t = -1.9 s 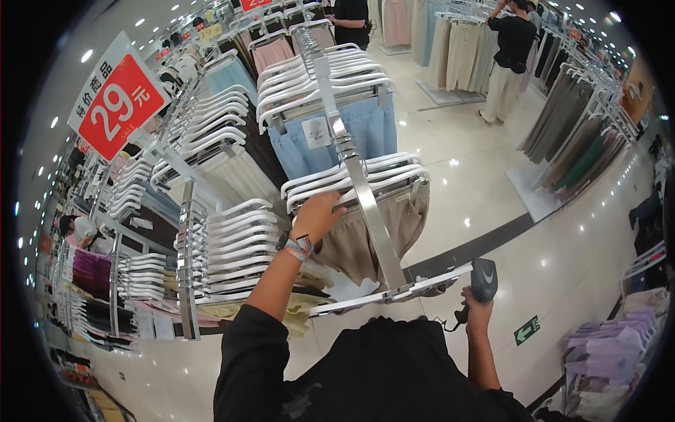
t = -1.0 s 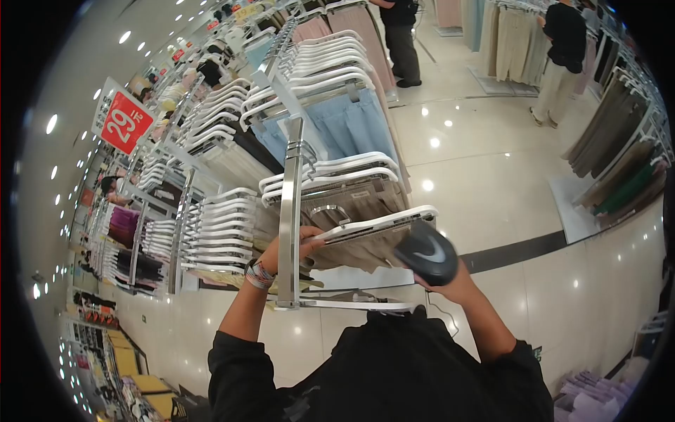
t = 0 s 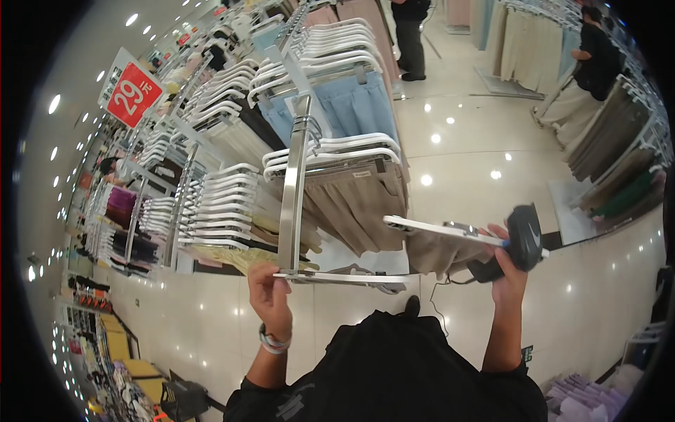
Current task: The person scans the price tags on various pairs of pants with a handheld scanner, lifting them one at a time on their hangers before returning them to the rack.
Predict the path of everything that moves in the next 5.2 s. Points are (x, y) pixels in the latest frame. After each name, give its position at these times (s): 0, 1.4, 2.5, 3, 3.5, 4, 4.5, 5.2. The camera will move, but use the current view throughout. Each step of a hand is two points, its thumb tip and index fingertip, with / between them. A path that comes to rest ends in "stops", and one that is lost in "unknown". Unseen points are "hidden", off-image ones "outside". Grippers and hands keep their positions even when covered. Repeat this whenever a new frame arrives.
black handheld barcode scanner: (522, 239) outside (246, 376) (266, 382) outside (441, 408) (552, 294) (363, 206)
khaki pants on white hanger: (348, 281) (307, 307) (307, 307) (307, 307) (307, 307) (307, 307) (331, 291) (339, 283)
khaki pants on white hanger: (448, 251) (284, 357) (218, 345) (229, 336) (290, 356) (365, 347) (483, 311) (349, 248)
left hand: (279, 282)/(275, 268) (241, 331)/(236, 335) (170, 329)/(173, 314) (177, 322)/(181, 306) (252, 332)/(235, 324) (384, 376)/(392, 368) (286, 278)/(285, 274) (315, 247)/(318, 235)
right hand: (497, 250)/(506, 222) outside/(332, 408) (248, 398)/(254, 391) (267, 407)/(269, 385) outside/(327, 419) (404, 412)/(436, 381) (520, 302)/(540, 279) (357, 235)/(359, 217)

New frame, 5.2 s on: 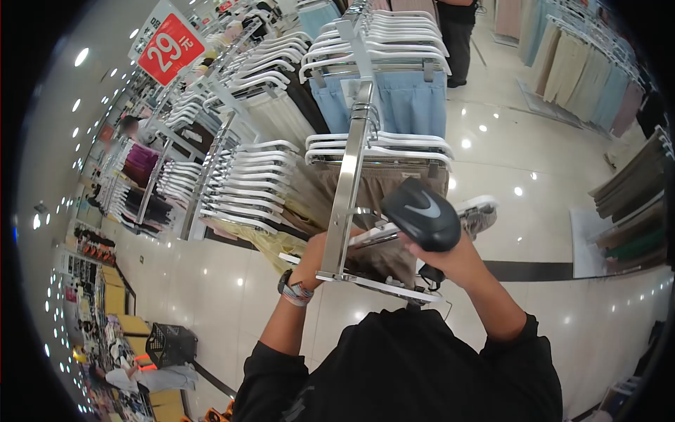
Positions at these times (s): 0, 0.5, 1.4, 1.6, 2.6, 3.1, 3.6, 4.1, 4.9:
black handheld barcode scanner: (422, 216) (487, 234) (469, 268) (471, 276) (484, 260) (460, 217) (465, 195) (555, 322) (481, 419)
khaki pants on white hanger: (374, 288) (374, 288) (362, 295) (365, 293) (378, 290) (378, 290) (378, 290) (358, 282) (369, 293)
khaki pants on white hanger: (390, 253) (370, 261) (373, 282) (377, 282) (381, 272) (381, 272) (381, 272) (360, 269) (374, 261)
khaki pants on white hanger: (369, 190) (369, 190) (369, 190) (369, 190) (389, 198) (390, 214) (402, 228) (490, 273) (451, 359)
left hand: (357, 247)/(362, 235) (308, 250)/(316, 242) (319, 290)/(330, 265) (318, 288)/(330, 263) (344, 158)/(344, 152) (366, 195)/(358, 186) (364, 210)/(369, 198) (280, 248)/(283, 247) (378, 359)/(397, 355)
right hand: (412, 246)/(415, 226) (472, 267)/(471, 247) (446, 282)/(450, 276) (448, 286)/(452, 281) (464, 277)/(469, 269) (443, 245)/(451, 223) (443, 218)/(447, 191) (533, 314)/(554, 301) (459, 404)/(486, 401)

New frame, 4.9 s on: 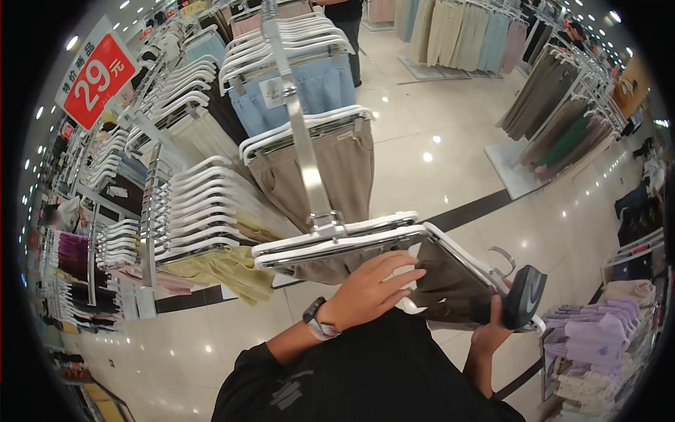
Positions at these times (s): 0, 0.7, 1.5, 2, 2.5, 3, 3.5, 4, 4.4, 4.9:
black handheld barcode scanner: (523, 298) (484, 320) (423, 349) (317, 377) (324, 377) outside (435, 392) (574, 274) (483, 144) (361, 149)
khaki pants on white hanger: (332, 264) (332, 264) (332, 264) (332, 264) (332, 264) (332, 264) (332, 264) (350, 262) (350, 254) (345, 254)
khaki pants on white hanger: (456, 283) (452, 307) (309, 344) (263, 341) (253, 337) (320, 348) (356, 347) (480, 289) (455, 201) (363, 175)
left hand: (406, 293)/(421, 274) (454, 291)/(455, 285) (228, 326)/(233, 300) (197, 327)/(205, 301) (193, 324)/(194, 306) (296, 296)/(282, 296) (375, 365)/(386, 358) (320, 264)/(308, 241) (320, 249)/(308, 231) (302, 215)/(297, 187)
right hand: (495, 299)/(514, 282) (482, 348)/(479, 308) (430, 371)/(420, 339) (334, 402)/(320, 376) (330, 405)/(324, 380) outside (400, 404)/(423, 364) (554, 272)/(568, 258) (464, 162)/(468, 141) (368, 172)/(362, 149)

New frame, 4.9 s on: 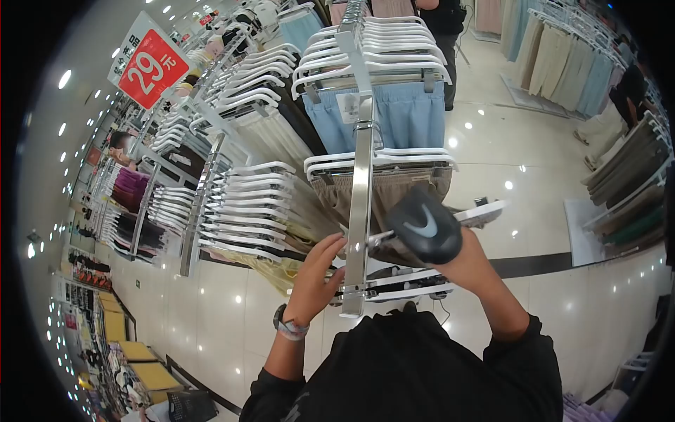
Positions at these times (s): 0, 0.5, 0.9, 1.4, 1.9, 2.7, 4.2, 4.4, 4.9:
black handheld barcode scanner: (424, 225) (408, 251) (467, 264) (486, 318) (509, 264) (454, 203) (469, 414) (445, 393) (485, 391)
khaki pants on white hanger: (422, 241) (397, 271) (374, 283) (381, 271) stops
khaki pants on white hanger: (378, 197) (378, 197) (378, 197) (378, 204) (393, 205) (397, 237) (415, 364) (407, 355) (356, 335)
left hand: (343, 269)/(345, 242) (358, 283)/(364, 266) (338, 274)/(344, 266) (337, 186)/(339, 169) (352, 178)/(350, 172) (359, 214)/(364, 202) (340, 319)/(338, 305) (378, 381)/(387, 371) (313, 349)/(309, 352)
right hand: (421, 255)/(426, 224) (414, 282)/(410, 253) (452, 292)/(464, 276) (457, 326)/(463, 320) (484, 281)/(490, 273) (438, 229)/(448, 202) (434, 417)/(464, 390) (413, 400)/(428, 377) (458, 405)/(467, 383)

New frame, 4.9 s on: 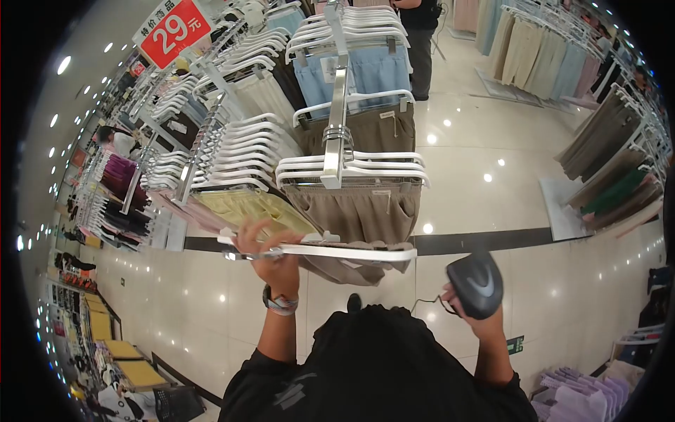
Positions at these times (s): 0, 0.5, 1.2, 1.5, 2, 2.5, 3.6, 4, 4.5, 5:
black handheld barcode scanner: (476, 285) (428, 288) (318, 299) (291, 302) (284, 304) (298, 351) (481, 240) (572, 165) (461, 69) (395, 78)
khaki pants on white hanger: (337, 263) (328, 275) (287, 257) (263, 258) (237, 259) (273, 273) (423, 246) (496, 210) (452, 131) (391, 128)
left hand: (295, 235)/(292, 233) (247, 225)/(269, 189) (224, 222)/(250, 199) (213, 221)/(237, 200) (207, 214)/(221, 200) (255, 214)/(252, 209) (398, 235)/(421, 217) (293, 185)/(306, 173) (329, 135)/(332, 122) (352, 127)/(356, 124)
right hand: (451, 306)/(454, 279) (419, 319)/(423, 277) (323, 322)/(326, 291) (294, 322)/(300, 297) (276, 331)/(286, 298) (278, 367)/(291, 325) (450, 244)/(475, 220) (554, 166)/(564, 157) (447, 88)/(450, 73) (388, 97)/(389, 88)

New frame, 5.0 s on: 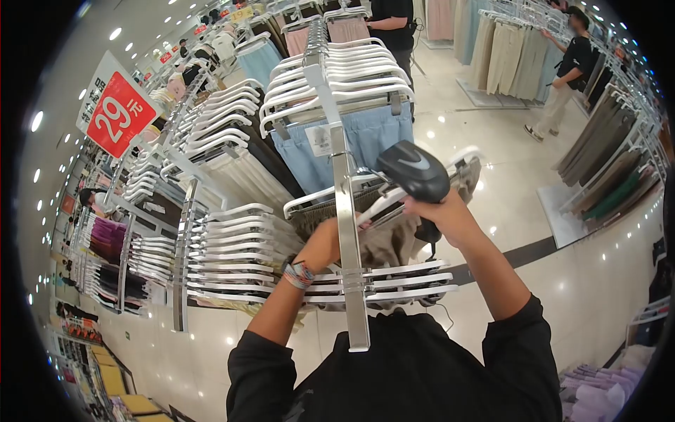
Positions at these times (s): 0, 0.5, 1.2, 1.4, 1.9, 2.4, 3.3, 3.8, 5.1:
black handheld barcode scanner: (415, 172) (442, 211) (470, 233) (479, 231) (457, 199) (454, 182) (568, 378) (461, 421) (461, 408)
khaki pants on white hanger: (385, 303) (385, 303) (385, 303) (385, 303) (385, 303) (385, 303) (374, 305) (380, 271) (380, 271)
khaki pants on white hanger: (406, 222) (372, 254) (378, 257) stops
olive-brown pants on white hanger: (337, 214) (337, 214) (368, 220) (368, 219) (382, 222) (406, 228) (507, 323) (423, 381) (385, 383)
left hand: (362, 233)/(365, 224) (313, 261)/(317, 254) (314, 203)/(313, 188) (318, 205)/(315, 199) (336, 208)/(337, 200) (352, 224)/(353, 216) (305, 325)/(308, 320) (389, 413)/(408, 395) (321, 410)/(338, 374)
right hand: (409, 203)/(407, 185) (444, 244)/(442, 226) (458, 255)/(458, 248) (465, 251)/(464, 246) (449, 227)/(446, 209) (444, 210)/(439, 182) (547, 373)/(569, 357) (425, 420)/(453, 401) outside/(463, 401)

